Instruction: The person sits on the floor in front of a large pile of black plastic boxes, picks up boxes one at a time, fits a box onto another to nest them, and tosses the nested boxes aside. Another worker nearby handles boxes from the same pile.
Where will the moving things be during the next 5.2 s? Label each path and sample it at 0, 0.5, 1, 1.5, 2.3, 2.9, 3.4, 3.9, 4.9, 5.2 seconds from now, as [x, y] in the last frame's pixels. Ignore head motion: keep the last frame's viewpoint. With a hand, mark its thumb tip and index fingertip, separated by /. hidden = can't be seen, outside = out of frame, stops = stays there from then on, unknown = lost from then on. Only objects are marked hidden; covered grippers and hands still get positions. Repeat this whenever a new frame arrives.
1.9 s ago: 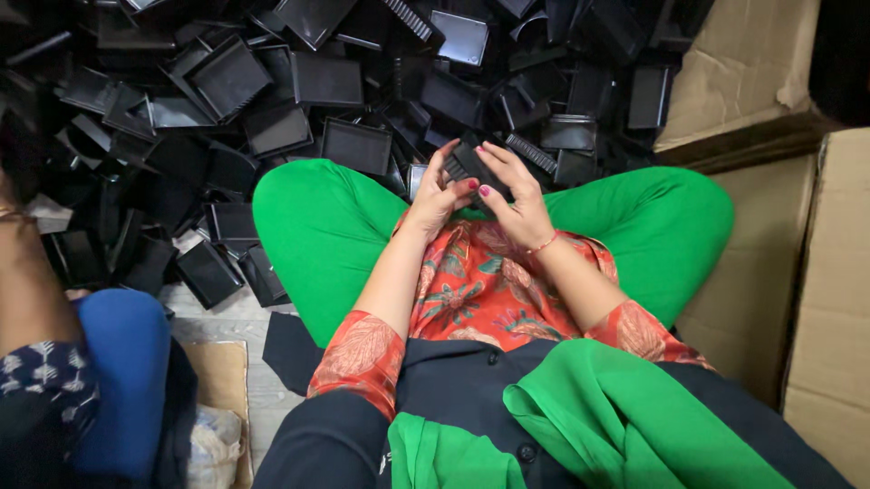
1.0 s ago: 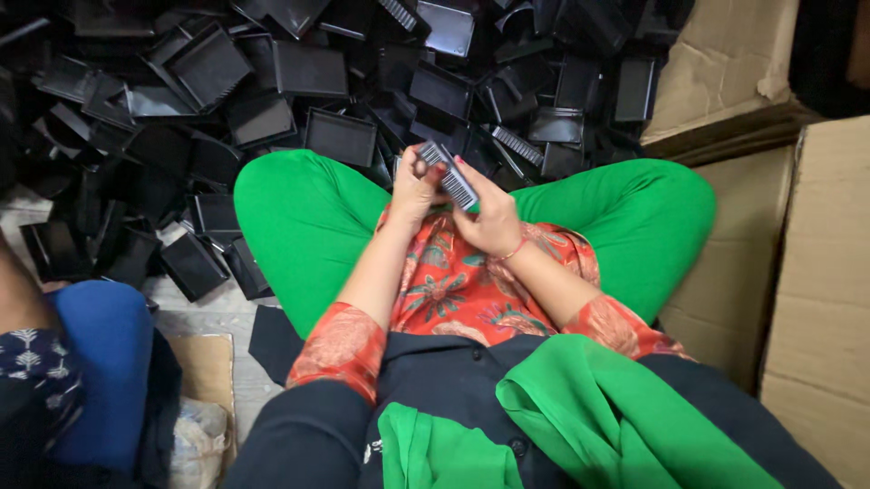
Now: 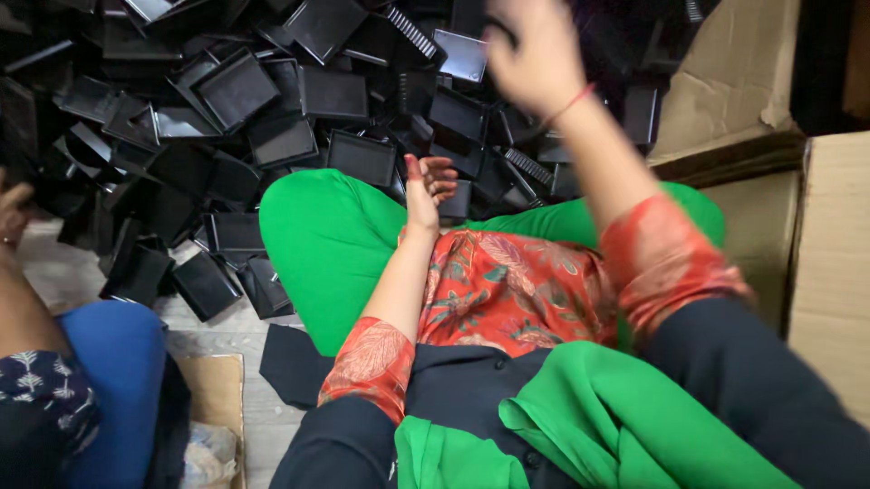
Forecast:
black ribbed plastic box half: hidden [437, 178] [451, 194] [459, 191] [468, 185] [468, 188] [431, 139] hidden hidden hidden
black plastic box half: hidden hidden hidden [530, 132] [476, 181] [473, 186] [436, 140] hidden hidden hidden
black plastic box half: hidden hidden hidden hidden hidden hidden hidden hidden [491, 103] [482, 171]
left hand: [404, 156]/[447, 161] [450, 169]/[416, 143] [437, 174]/[459, 178] [449, 173]/[462, 171] [475, 190]/[462, 151] [462, 180]/[456, 160] [386, 158]/[430, 158] [406, 153]/[448, 158] [433, 164]/[443, 157] [432, 161]/[461, 154]

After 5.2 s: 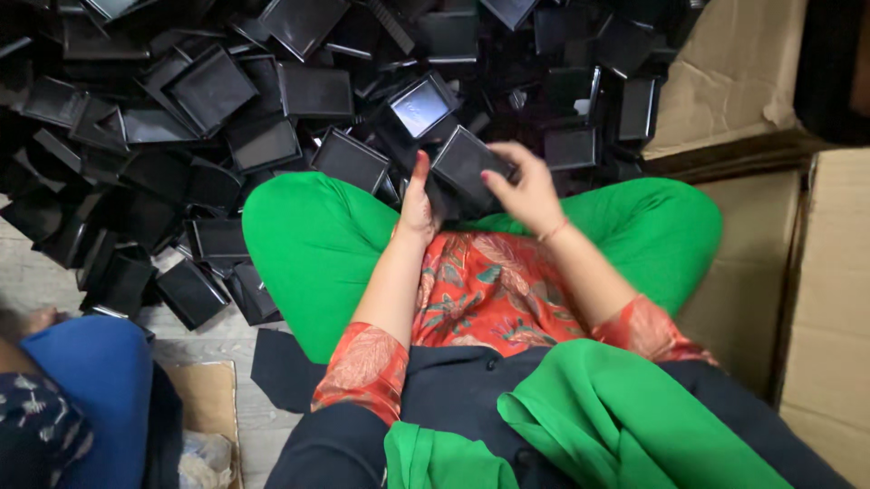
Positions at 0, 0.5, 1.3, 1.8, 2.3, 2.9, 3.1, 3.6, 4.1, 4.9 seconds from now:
black ribbed plastic box half: [438, 201] [456, 191] [457, 191] [586, 36] hidden hidden hidden hidden hidden hidden
black plastic box half: [472, 166] [482, 183] [463, 187] [590, 36] hidden hidden hidden hidden hidden hidden
black ribbed plastic box half: hidden hidden hidden hidden hidden [436, 168] [402, 175] [419, 175] [449, 186] [462, 186]
black plastic box half: hidden hidden hidden hidden hidden hidden hidden hidden [489, 172] [469, 184]
left hand: [420, 156]/[450, 147] [455, 179]/[453, 151] [434, 161]/[432, 154] [397, 147]/[437, 149] [407, 150]/[444, 152] [452, 167]/[420, 138] [406, 171]/[395, 145] [382, 159]/[377, 135] [443, 168]/[441, 144] [455, 186]/[451, 164]
right hand: [487, 173]/[492, 140] [483, 206]/[489, 158] [465, 219]/[475, 176] [586, 59]/[636, 11] [466, 44]/[473, 6] [469, 160]/[468, 160] [434, 142]/[437, 134] [452, 119]/[453, 112] [521, 174]/[518, 154] [483, 196]/[477, 165]

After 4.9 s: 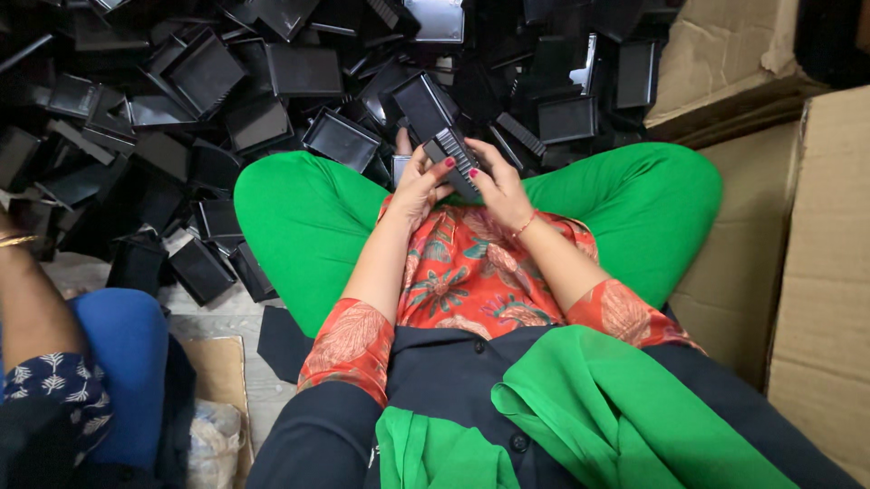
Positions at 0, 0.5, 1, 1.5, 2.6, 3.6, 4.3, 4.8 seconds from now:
black ribbed plastic box half: [455, 163] [451, 156] [450, 115] hidden hidden hidden hidden hidden
black plastic box half: [462, 160] [455, 155] [454, 115] hidden hidden hidden hidden hidden
black plastic box half: hidden hidden hidden hidden [431, 166] [459, 167] [452, 169] [470, 54]
black plastic box half: hidden hidden hidden hidden hidden [483, 149] [458, 166] [474, 54]
left hand: [448, 163]/[445, 142] [442, 153]/[431, 137] [389, 130]/[424, 131] [391, 127]/[436, 133] [410, 139]/[418, 134] [454, 161]/[454, 127] [433, 141]/[431, 132] [384, 128]/[429, 131]
right hand: [475, 172]/[468, 141] [457, 190]/[461, 145] [475, 100]/[496, 63] [446, 10]/outside [467, 121]/[481, 101] [479, 168]/[488, 121] [457, 196]/[462, 157] [501, 68]/[528, 4]

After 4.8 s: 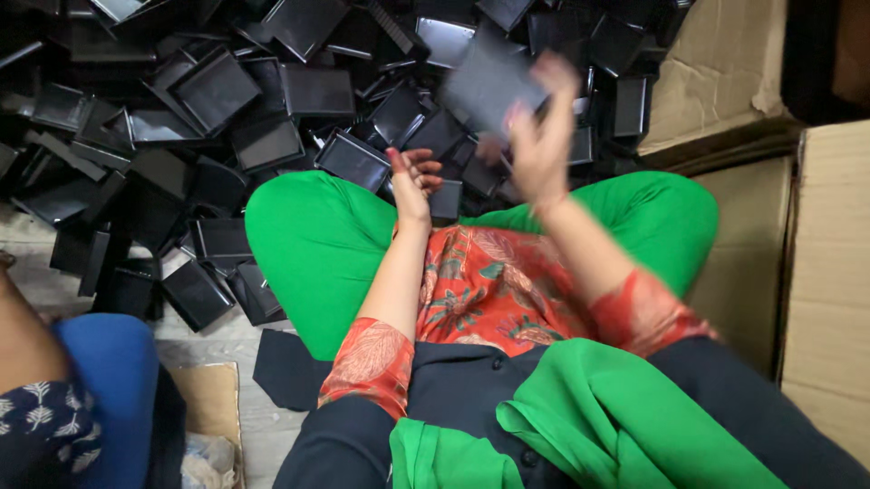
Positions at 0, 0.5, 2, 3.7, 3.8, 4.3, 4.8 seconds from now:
black ribbed plastic box half: hidden hidden hidden hidden hidden [448, 127] [432, 175]
left hand: [389, 149]/[431, 152] [405, 151]/[448, 155] [450, 177]/[436, 151] [486, 167]/[485, 178] [493, 172]/[487, 162] [463, 170]/[455, 155] [410, 163]/[426, 158]

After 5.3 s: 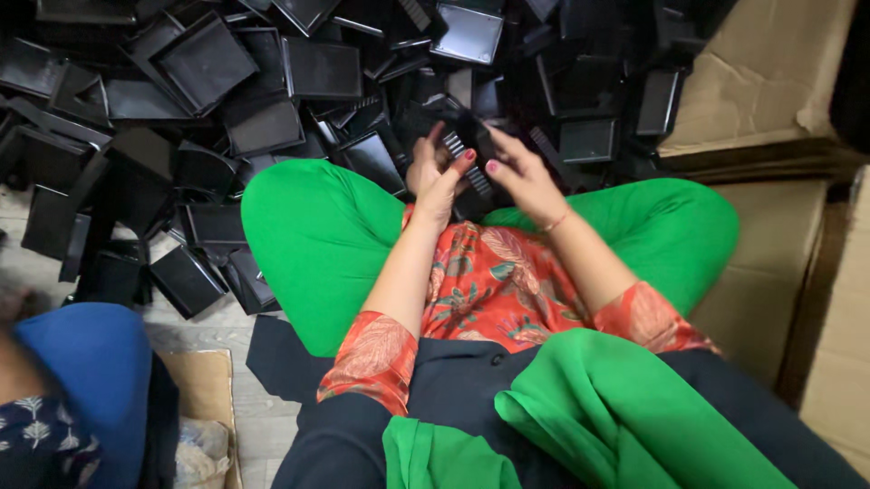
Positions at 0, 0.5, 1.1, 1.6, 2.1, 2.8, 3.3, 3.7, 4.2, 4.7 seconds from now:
black ribbed plastic box half: [465, 163] [473, 161] [469, 187] [565, 15] hidden hidden hidden hidden hidden hidden
black plastic box half: [469, 129] [483, 154] [474, 183] [570, 15] hidden hidden hidden hidden hidden hidden
black plastic box half: hidden hidden hidden hidden hidden [464, 138] [453, 178] [473, 189] [458, 187] [465, 197]
black ribbed plastic box half: hidden hidden hidden hidden [407, 4] [407, 4] [432, 59] [451, 99] [482, 183] [487, 176]
left hand: [467, 156]/[444, 126] [479, 175]/[463, 129] [443, 143]/[446, 144] [399, 125]/[443, 128] [427, 130]/[458, 136] [459, 145]/[439, 129] [436, 148]/[440, 140] [452, 143]/[462, 145] [467, 153]/[458, 126] [470, 174]/[483, 157]
right hand: [491, 162]/[485, 124] [496, 177]/[495, 139] [473, 212]/[479, 176] [563, 43]/outside [462, 26]/outside [468, 157]/[461, 105] unknown

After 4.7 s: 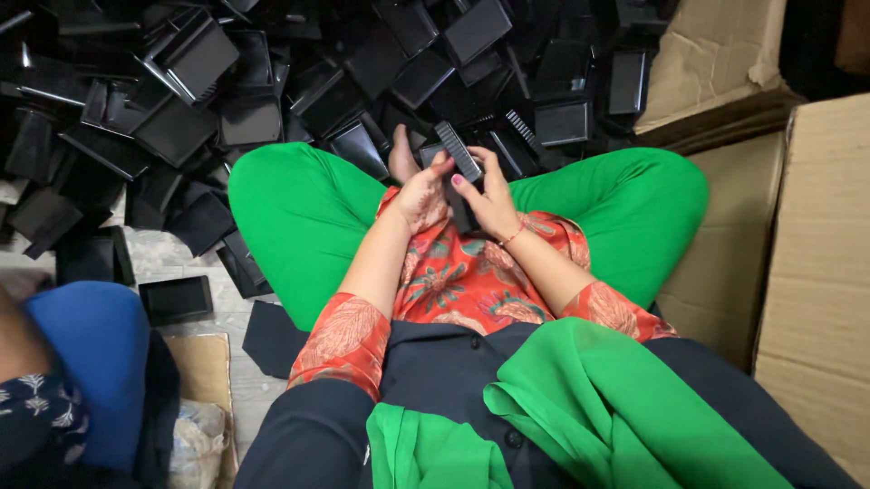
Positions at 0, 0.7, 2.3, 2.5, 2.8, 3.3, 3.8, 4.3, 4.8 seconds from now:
black plastic box half: hidden [418, 79] [418, 79] [418, 79] [418, 79] [443, 127] [420, 155] [460, 163] [442, 159]
black ribbed plastic box half: hidden hidden hidden hidden hidden hidden [462, 132] [480, 84] [453, 124]
left hand: [451, 159]/[464, 145] [436, 161]/[415, 130] [384, 123]/[427, 132] [377, 128]/[420, 130] [384, 132]/[424, 141] [422, 140]/[420, 131] [384, 138]/[398, 125] [450, 145]/[443, 129] [425, 132]/[414, 115]
right hand: [457, 179]/[470, 149] [479, 167]/[473, 140] unknown

